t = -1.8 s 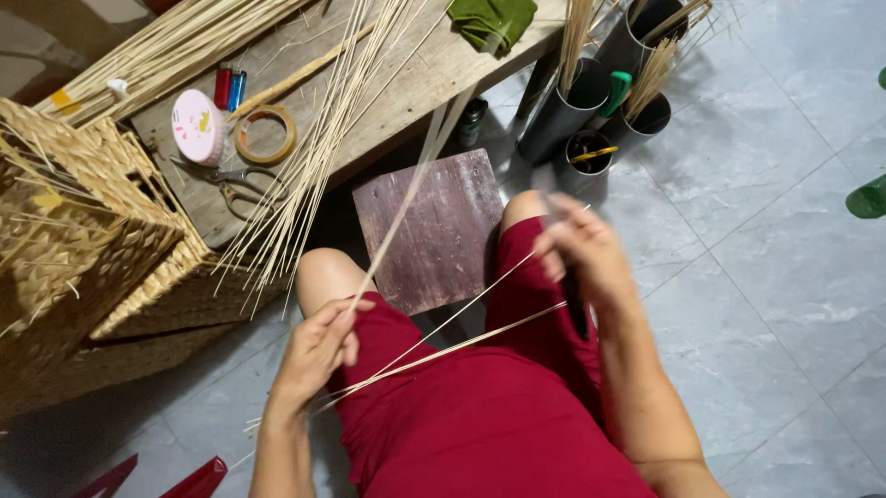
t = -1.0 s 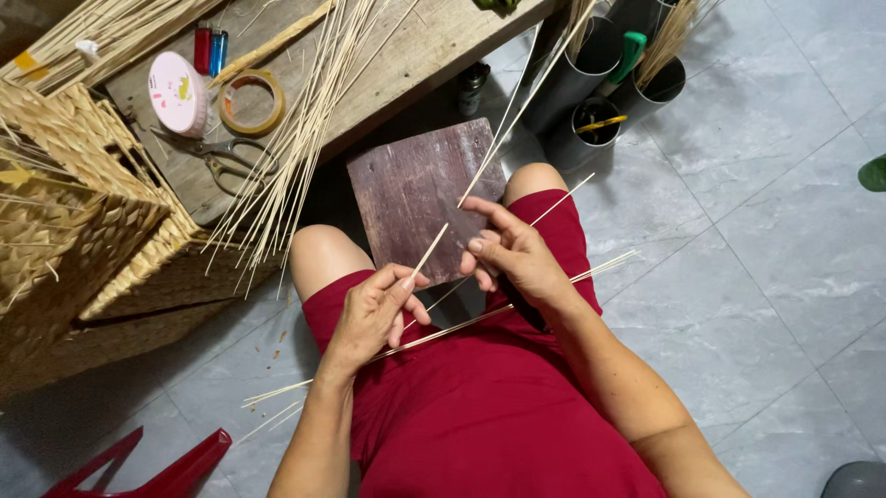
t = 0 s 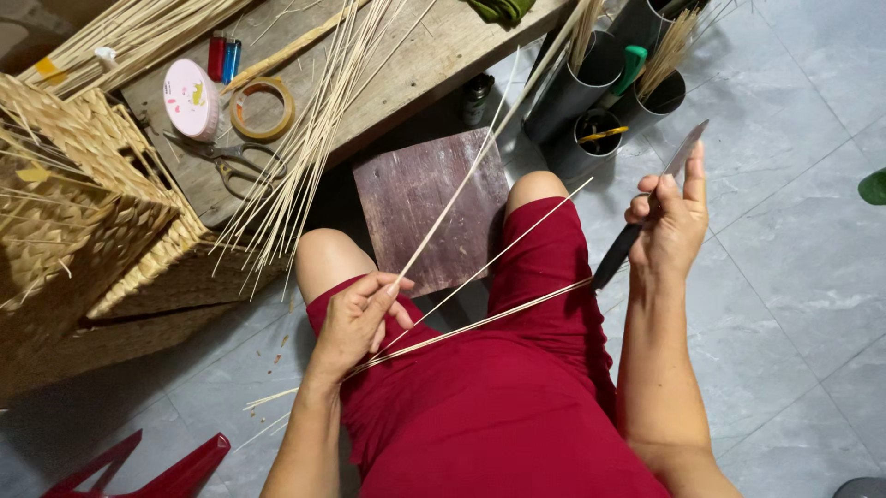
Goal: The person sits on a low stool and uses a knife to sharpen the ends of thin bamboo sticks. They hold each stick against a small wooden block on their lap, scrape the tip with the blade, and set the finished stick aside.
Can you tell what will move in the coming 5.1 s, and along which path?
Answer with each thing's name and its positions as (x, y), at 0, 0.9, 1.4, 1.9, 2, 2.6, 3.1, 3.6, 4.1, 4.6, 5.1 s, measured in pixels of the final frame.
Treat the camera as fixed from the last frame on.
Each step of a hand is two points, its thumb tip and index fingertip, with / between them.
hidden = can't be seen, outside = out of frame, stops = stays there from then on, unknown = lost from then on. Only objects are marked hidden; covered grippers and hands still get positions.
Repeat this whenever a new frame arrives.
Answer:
black-handled knife: (651, 210) (547, 232) (530, 273) (554, 243) (588, 228) (513, 257) (605, 236) (556, 250) (653, 229) (524, 294) (574, 248)
thin bamboo stick: (440, 224) (460, 250) (451, 245) (434, 270) (412, 276) (439, 270) (312, 242) (294, 118) hidden hidden hidden
thin bamboo stick: (429, 313) (429, 313) (429, 313) (429, 313) (429, 313) (429, 313) (429, 313) (429, 313) (429, 313) (461, 262) (440, 288)
left hand: (395, 285)/(412, 285) (393, 301)/(405, 306) (396, 289)/(411, 288) (377, 303)/(391, 303) (358, 307)/(373, 305) (415, 285)/(427, 287) (306, 246)/(314, 236) (342, 29)/outside (465, 265)/(461, 251) (444, 281)/(447, 279) (409, 307)/(413, 305)
right hand: (655, 174)/(690, 137) (543, 203)/(534, 190) (520, 239)/(508, 207) (547, 207)/(536, 195) (585, 191)/(576, 178) (504, 232)/(490, 220) (606, 199)/(598, 182) (538, 202)/(527, 194) (657, 194)/(653, 178) (506, 272)/(492, 243) (568, 219)/(562, 200)

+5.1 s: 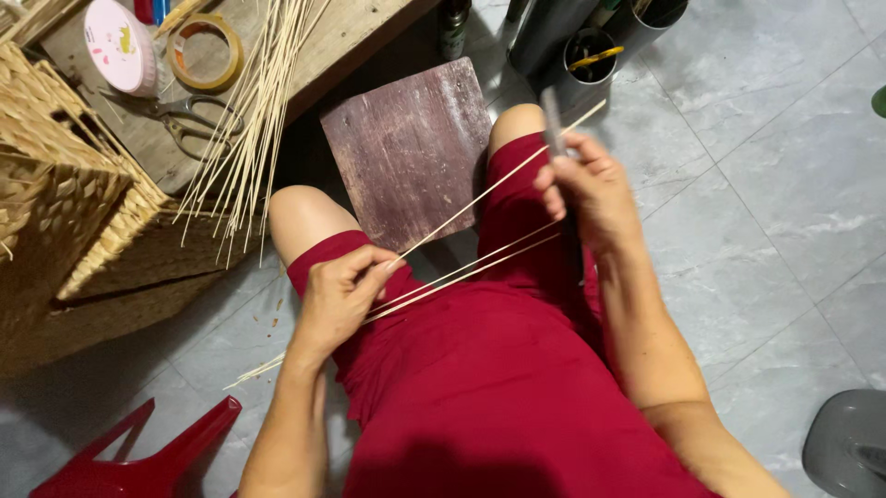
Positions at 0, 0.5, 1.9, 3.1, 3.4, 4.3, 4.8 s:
black-handled knife: (566, 187) (494, 235) (598, 169) (542, 169) (523, 183) (469, 234) (462, 234)
thin bamboo stick: (422, 242) (426, 233) (364, 258) (444, 183) (460, 181) (453, 171) (451, 169)
left hand: (392, 264)/(396, 262) (407, 251)/(410, 249) (359, 265)/(364, 263) (405, 231)/(413, 231) (406, 236)/(415, 231) (411, 227)/(418, 227) (412, 224)/(419, 224)
right hand: (558, 155)/(552, 133) (483, 211)/(467, 184) (584, 137)/(576, 109) (527, 147)/(514, 116) (501, 158)/(484, 137) (451, 205)/(431, 182) (447, 207)/(428, 184)

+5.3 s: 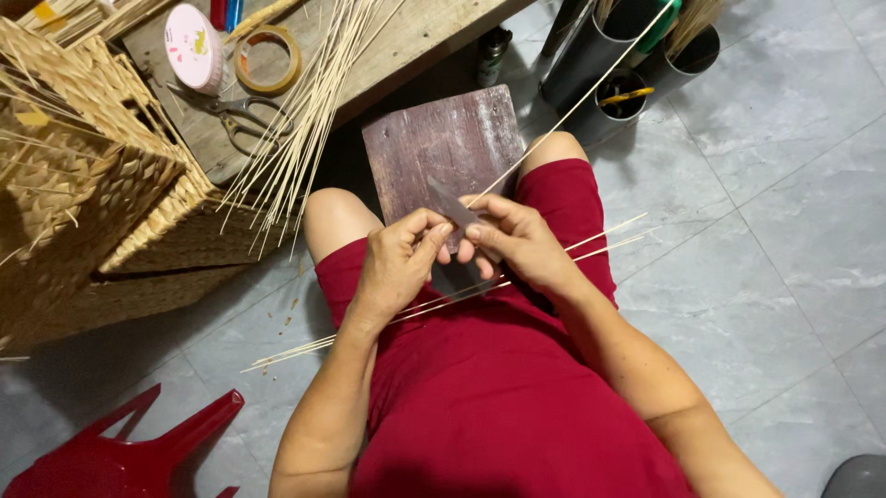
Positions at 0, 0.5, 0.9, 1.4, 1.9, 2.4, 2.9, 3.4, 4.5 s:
black-handled knife: (487, 245) (525, 209) (498, 237) (502, 231) (495, 237) (500, 241) (520, 214) (532, 210) (487, 236)
thin bamboo stick: (491, 187) (485, 197) (492, 191) (486, 186) (483, 186) (480, 188) (476, 201) (477, 197) (468, 194)
left hand: (447, 229)/(452, 231) (434, 238)/(441, 241) (437, 239)/(441, 242) (428, 246)/(432, 250) (419, 249)/(425, 253) (424, 241)/(431, 247) (421, 246)/(429, 251) (406, 253)/(414, 256) (385, 267)/(393, 268)
right hand: (476, 222)/(460, 199) (516, 183)/(503, 165) (491, 212)/(476, 192) (494, 205)/(479, 184) (489, 210)/(475, 190) (485, 215)/(471, 192) (507, 195)/(492, 173) (518, 180)/(504, 159) (477, 212)/(458, 193)

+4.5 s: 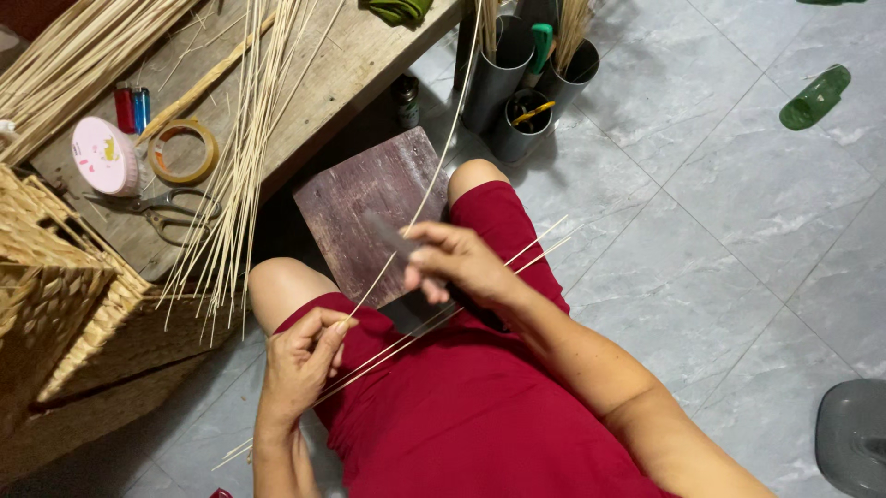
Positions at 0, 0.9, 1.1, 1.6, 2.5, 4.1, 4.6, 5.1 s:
black-handled knife: (432, 271) (418, 275) (401, 292) (425, 300) (471, 241) (486, 236) (550, 199) (555, 208)
thin bamboo stick: (407, 235) (398, 224) (383, 242) (392, 248) (382, 282) (241, 260) hidden hidden
left hand: (343, 324)/(352, 323) (317, 309)/(315, 284) (354, 289)/(363, 283) (366, 293)/(372, 293) (354, 314)/(361, 316) (252, 233)/(259, 231) (351, 164)/(343, 149) (430, 322)/(428, 323)
right hand: (417, 251)/(396, 237) (401, 258)/(382, 238) (391, 275)/(371, 255) (401, 274)/(383, 258) (452, 212)/(437, 197) (464, 206)/(448, 188) (541, 165)/(529, 148) (552, 178)/(541, 163)

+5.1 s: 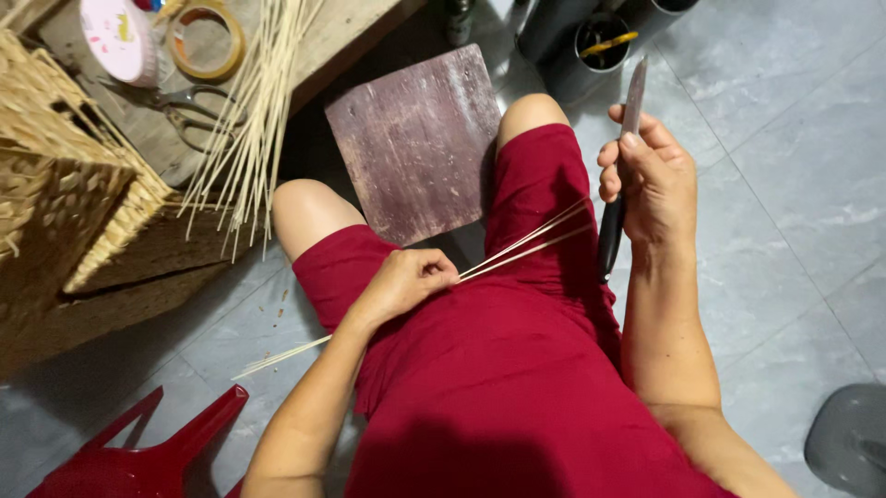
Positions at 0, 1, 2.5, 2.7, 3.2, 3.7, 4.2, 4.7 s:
black-handled knife: (622, 172) (601, 190) (505, 237) (516, 222) (649, 144) (673, 130) (524, 174) (442, 254)
thin bamboo stick: (457, 278) (460, 249) (492, 189) (505, 170) (507, 172) (491, 142) (465, 163) (395, 178)
thin bamboo stick: (451, 279) (447, 263) (407, 239) (409, 239) (396, 266) stops
left hand: (456, 275)/(454, 274) (464, 243)/(463, 237) (459, 231)/(471, 235) (448, 239)/(459, 246) (367, 260)/(381, 254) (243, 250)/(245, 241) (201, 236)/(189, 219) (400, 164)/(396, 152)
right hand: (629, 135)/(617, 114) (598, 156)/(584, 133) (485, 213)/(465, 194) (502, 194)/(483, 178) (656, 100)/(651, 78) (695, 74)/(694, 49) (516, 144)/(511, 113) (409, 233)/(390, 201)

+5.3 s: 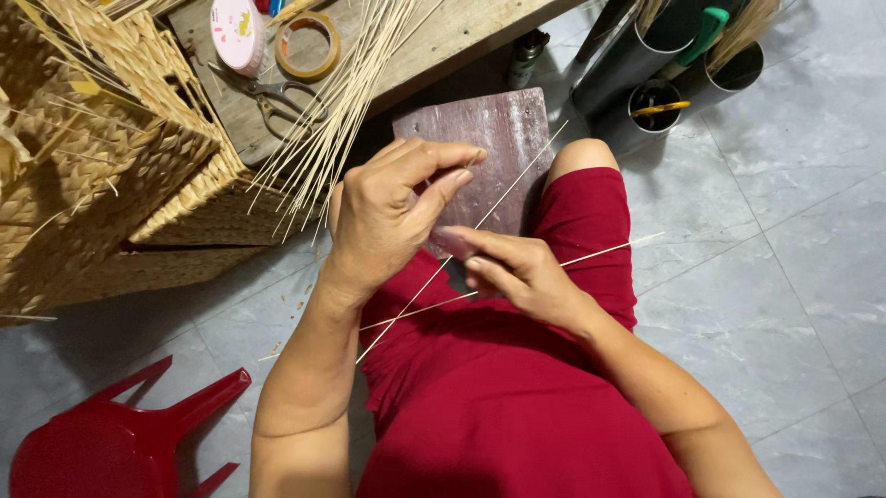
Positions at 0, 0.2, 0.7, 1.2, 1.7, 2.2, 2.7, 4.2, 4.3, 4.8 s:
black-handled knife: (487, 266) (531, 253) (521, 246) (577, 223) (513, 253) (514, 245) (573, 195) (638, 448) (652, 411) (526, 248)
thin bamboo stick: (473, 163) (470, 167) (484, 190) (491, 193) (511, 188) (505, 196) (489, 219) (458, 180) (459, 177) (493, 207)
left hand: (464, 174)/(474, 153) (464, 186)/(467, 163) (484, 211)/(490, 191) (457, 223)/(459, 215) (475, 229)/(469, 231) (474, 233)/(470, 237) (455, 253)/(451, 254) (441, 215)/(441, 217) (440, 214)/(441, 217) (461, 241)/(462, 241)
right hand: (471, 261)/(452, 224) (514, 247)/(498, 205) (514, 241)/(502, 174) (567, 181)/(574, 116) (496, 233)/(485, 200) (501, 229)/(490, 204) (560, 159)/(551, 148) outside/(836, 455) (732, 384)/(721, 297) (509, 217)/(494, 187)

